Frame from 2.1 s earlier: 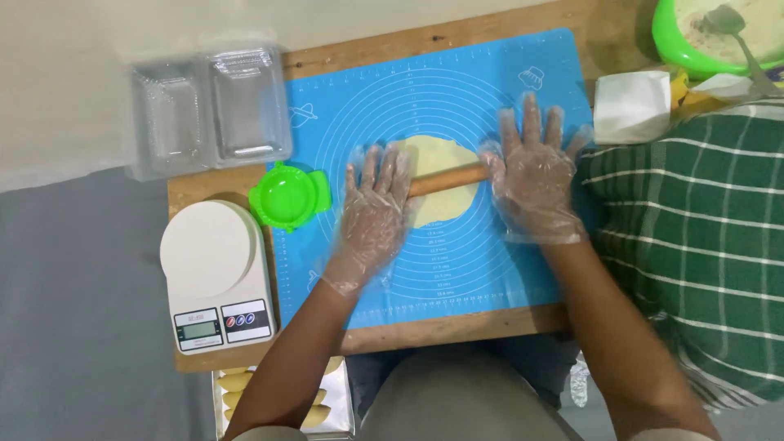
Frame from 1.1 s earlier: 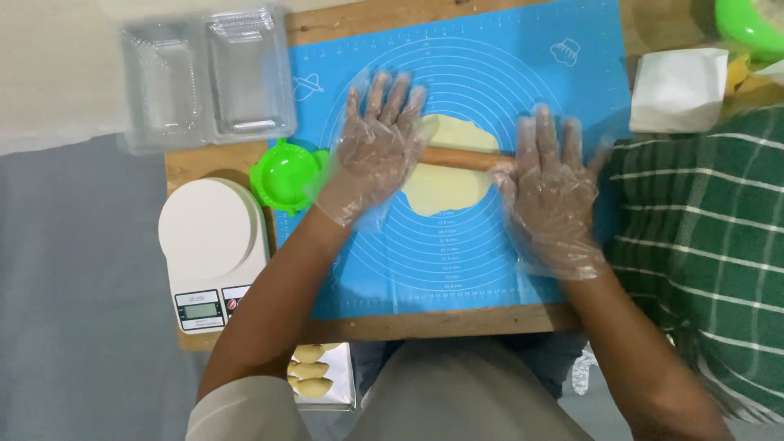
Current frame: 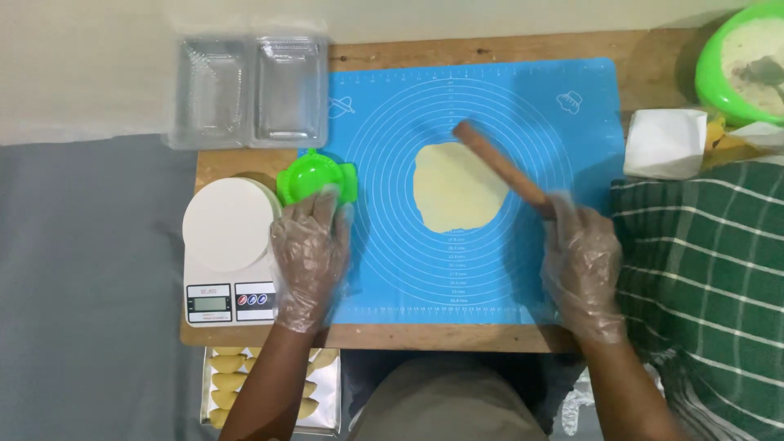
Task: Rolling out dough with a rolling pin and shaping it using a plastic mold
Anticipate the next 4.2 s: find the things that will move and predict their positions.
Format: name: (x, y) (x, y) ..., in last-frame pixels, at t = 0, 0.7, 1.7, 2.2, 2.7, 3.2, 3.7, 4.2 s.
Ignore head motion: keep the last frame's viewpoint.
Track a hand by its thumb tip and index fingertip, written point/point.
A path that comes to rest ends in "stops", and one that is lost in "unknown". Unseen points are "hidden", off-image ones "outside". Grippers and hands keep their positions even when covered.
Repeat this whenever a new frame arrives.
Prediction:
wooden rolling pin: (521, 184) (571, 171) stops
pale yellow dough sheet: (459, 187) (457, 189) (454, 191) (465, 195) (521, 175) (497, 188) (487, 178) (476, 184)
green plastic dough mold: (315, 183) (370, 190) (372, 189) (379, 191) (468, 177) stops
left hand: (348, 209)/(340, 194) (391, 217)/(385, 196) (387, 215)/(352, 168) (388, 220)/(356, 167) (478, 217)/(458, 137) (500, 209)/(498, 154) (477, 178)/(470, 169) (470, 167)/(463, 162)
right hand: (553, 228)/(552, 201) (475, 154)/(484, 150) (467, 155)/(474, 160) (483, 157)/(486, 151) (521, 157)/(532, 149) (499, 183)/(505, 175) (509, 173)/(514, 161) (505, 169)/(512, 155)

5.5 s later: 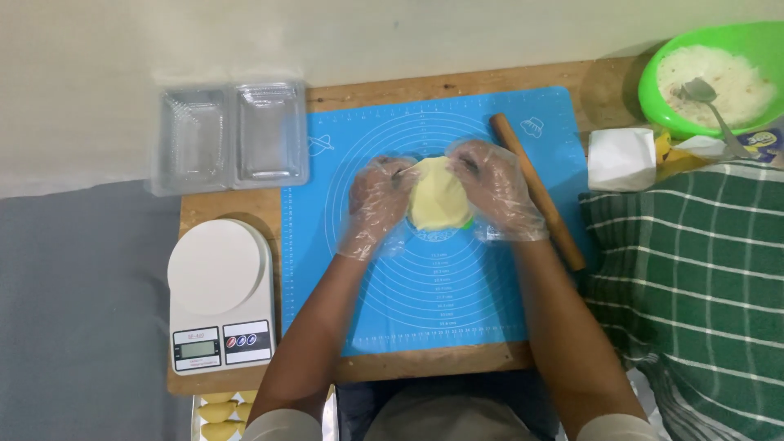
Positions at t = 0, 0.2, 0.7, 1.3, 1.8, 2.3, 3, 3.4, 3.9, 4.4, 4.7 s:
pale yellow dough sheet: (440, 194) (440, 191) (445, 187) (452, 189) (452, 189) (444, 182) (441, 188) (442, 199) (438, 198) (398, 162) (395, 169)
green plastic dough mold: (442, 200) (442, 200) (442, 200) (454, 190) (454, 189) (449, 181) (444, 184) (445, 192) (440, 188) (394, 158) (390, 164)
left hand: (419, 165)/(416, 163) (420, 160)/(417, 161) (421, 159)/(418, 159) (451, 158)/(455, 155) (459, 157)/(454, 155) (435, 146)/(419, 153) (416, 165)/(414, 166) (413, 160)/(406, 163) (416, 165)/(431, 161) (377, 164)/(398, 155) (351, 154)/(385, 141)
right hand: (445, 161)/(447, 155) (447, 157)/(451, 149) (468, 172)/(473, 154) (479, 165)/(475, 147) (470, 167)/(473, 154) (482, 160)/(485, 152) (471, 174)/(467, 161) (470, 168)/(464, 156) (470, 148)/(468, 136) (387, 214)/(390, 181) (389, 208)/(395, 190)

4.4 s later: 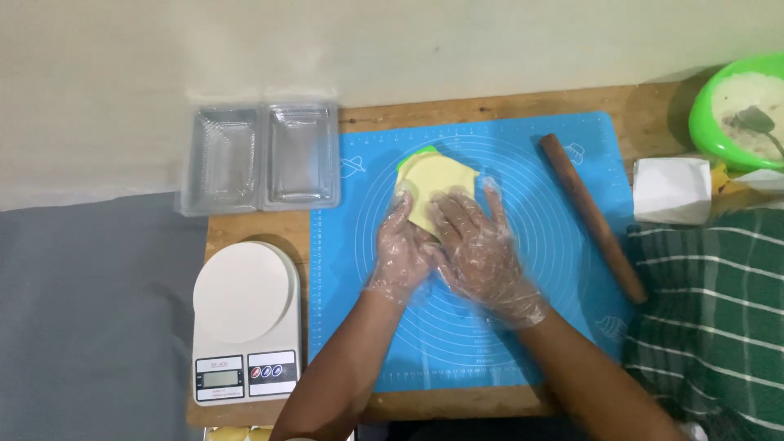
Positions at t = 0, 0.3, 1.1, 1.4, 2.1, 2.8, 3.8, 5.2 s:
green plastic dough mold: (434, 187) (432, 194) (433, 198) (430, 200) (437, 203) (434, 202) (440, 203) (447, 197)
left hand: (413, 192)/(433, 182) (389, 182)/(422, 168) (370, 185)/(423, 159) (365, 187)/(407, 160) (378, 182)/(429, 165) (375, 191)/(424, 169) (373, 183)/(420, 160) (379, 190)/(431, 164)

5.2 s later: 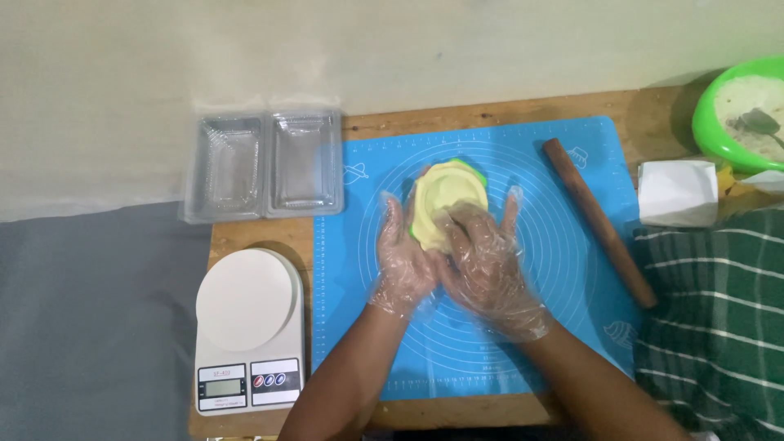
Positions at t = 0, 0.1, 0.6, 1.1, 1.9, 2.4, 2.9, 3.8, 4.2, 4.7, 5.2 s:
green plastic dough mold: (448, 201) (450, 197) (436, 198) (443, 201) (434, 205) (434, 210) (433, 209) (441, 212) (444, 209) (439, 203) (443, 202)
left hand: (380, 194)/(431, 167) (382, 198)/(428, 176) (389, 192)/(427, 176) (387, 195)/(438, 179) (384, 182)/(430, 168) (377, 186)/(422, 166) (373, 188)/(414, 165) (391, 196)/(419, 165) (404, 209)/(419, 164) (392, 192)/(425, 171) (391, 191)/(434, 177)
right hand: (428, 250)/(440, 221) (430, 246)/(439, 218) (419, 255)/(423, 225) (421, 256)/(433, 226) (420, 255)/(424, 225) (418, 254)/(434, 237) (419, 254)/(431, 232) (425, 251)/(435, 220) (417, 262)/(435, 221) (430, 247)/(439, 226) (434, 248)/(434, 218)

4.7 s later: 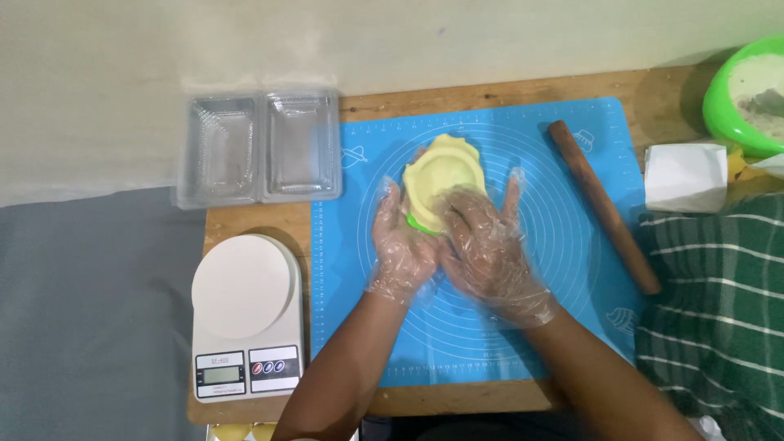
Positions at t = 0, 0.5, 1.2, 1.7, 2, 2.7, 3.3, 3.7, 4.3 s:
left hand: (393, 176)/(427, 155) (392, 175)/(437, 160) (397, 179)/(446, 167) (401, 179)/(441, 169) (398, 169)/(440, 161) (390, 165)/(430, 150) (384, 173)/(417, 150) (390, 177)/(417, 150) (403, 189)/(426, 161)
right hand: (433, 233)/(442, 212) (437, 234)/(437, 204) (432, 235)/(436, 204) (425, 227)/(425, 209) (428, 233)/(415, 209) (417, 246)/(424, 208) (430, 235)/(429, 219) (439, 243)/(441, 206) (425, 246)/(439, 208)

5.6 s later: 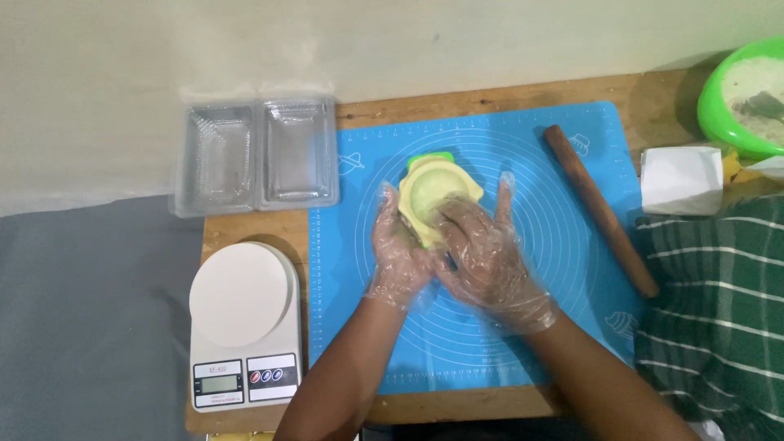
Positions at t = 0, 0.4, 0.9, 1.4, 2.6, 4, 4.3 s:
left hand: (393, 182)/(431, 171) (408, 186)/(441, 179) (416, 188)/(441, 178) (405, 191)/(428, 171) (381, 172)/(426, 156) (375, 174)/(413, 156) (367, 181)/(412, 158)

